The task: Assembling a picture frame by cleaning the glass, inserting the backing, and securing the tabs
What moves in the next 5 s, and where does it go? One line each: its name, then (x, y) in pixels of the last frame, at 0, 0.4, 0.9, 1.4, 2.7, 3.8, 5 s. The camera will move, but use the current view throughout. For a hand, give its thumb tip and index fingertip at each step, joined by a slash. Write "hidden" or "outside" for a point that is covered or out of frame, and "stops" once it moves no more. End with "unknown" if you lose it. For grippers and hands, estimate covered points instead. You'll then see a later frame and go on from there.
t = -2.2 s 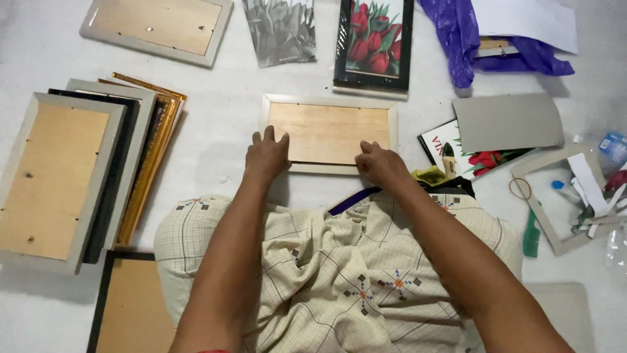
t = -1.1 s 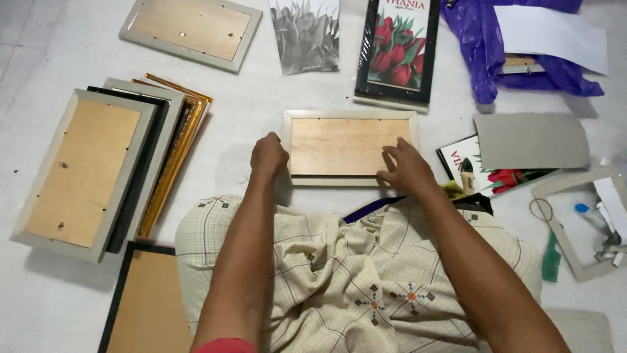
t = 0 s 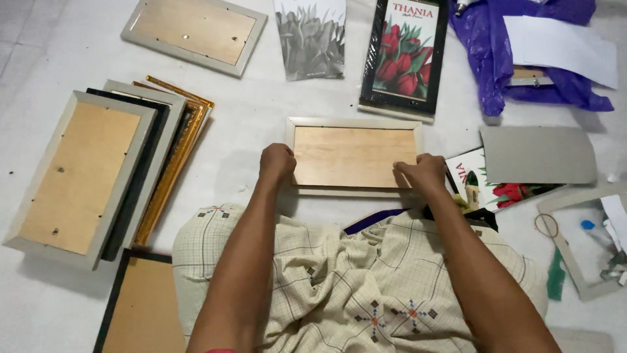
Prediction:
plywood backing board: (355, 157) (353, 153) (362, 134) (365, 132) (356, 156) stops
left hand: (288, 161)/(292, 158) (293, 151)/(289, 156) (293, 134)/(293, 127) (287, 125)/(290, 122) (298, 154)/(299, 154) (319, 173)/(315, 136) (328, 184)/(341, 160)
right hand: (398, 165)/(414, 170) (408, 161)/(415, 161) (424, 145)/(430, 138) (444, 133)/(445, 124) (405, 166)/(416, 153) (388, 187)/(418, 149) (421, 175)/(414, 166)

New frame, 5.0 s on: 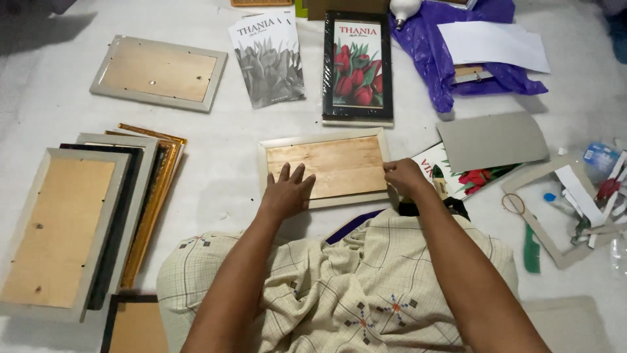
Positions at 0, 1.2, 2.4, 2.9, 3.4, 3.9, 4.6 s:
left hand: (304, 202)/(313, 177) (311, 202)/(316, 184) (320, 190)/(325, 179) (316, 190)/(324, 179) (318, 192)/(326, 180) stops
right hand: (390, 180)/(383, 173) (366, 193)/(385, 166) (357, 199)/(356, 206) (355, 191)/(349, 209) (352, 196)/(346, 211) (352, 196)/(346, 210) (370, 191)/(379, 189)

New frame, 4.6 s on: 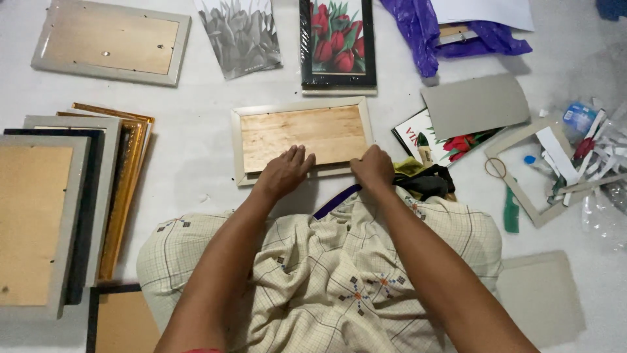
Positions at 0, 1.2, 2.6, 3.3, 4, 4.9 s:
left hand: (302, 170)/(310, 154) (294, 171)/(309, 152) (259, 169)/(250, 136) (277, 170)/(251, 141) (307, 162)/(307, 141) (306, 147)/(310, 131)
right hand: (356, 163)/(364, 161) (374, 155)/(374, 144) (345, 156)/(345, 136) (351, 161)/(365, 140) (368, 157)/(367, 143) (371, 144)/(370, 138)

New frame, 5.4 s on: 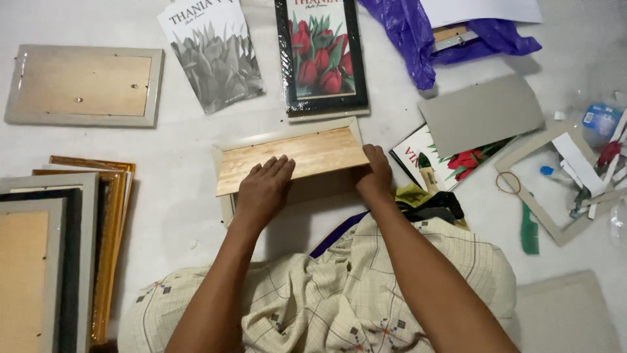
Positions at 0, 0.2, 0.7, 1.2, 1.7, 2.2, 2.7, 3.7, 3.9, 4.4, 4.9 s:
left hand: (290, 179)/(292, 161) (291, 180)/(293, 160) (294, 188)/(294, 164) (292, 185)/(293, 163) (293, 186)/(294, 163) (283, 202)/(281, 163) (258, 193)/(249, 160) (249, 188)/(250, 164) (249, 191)/(249, 163) (258, 204)/(252, 167) (246, 190)/(221, 172)
right hand: (359, 160)/(360, 154) (356, 185)/(366, 163) (326, 207)/(328, 189) (325, 199)/(328, 191) (323, 198)/(329, 195) (335, 189)/(333, 181) (277, 219)/(275, 203) (264, 218)/(265, 207) (294, 220)/(294, 208) (348, 184)/(342, 164) (347, 182)/(347, 161)

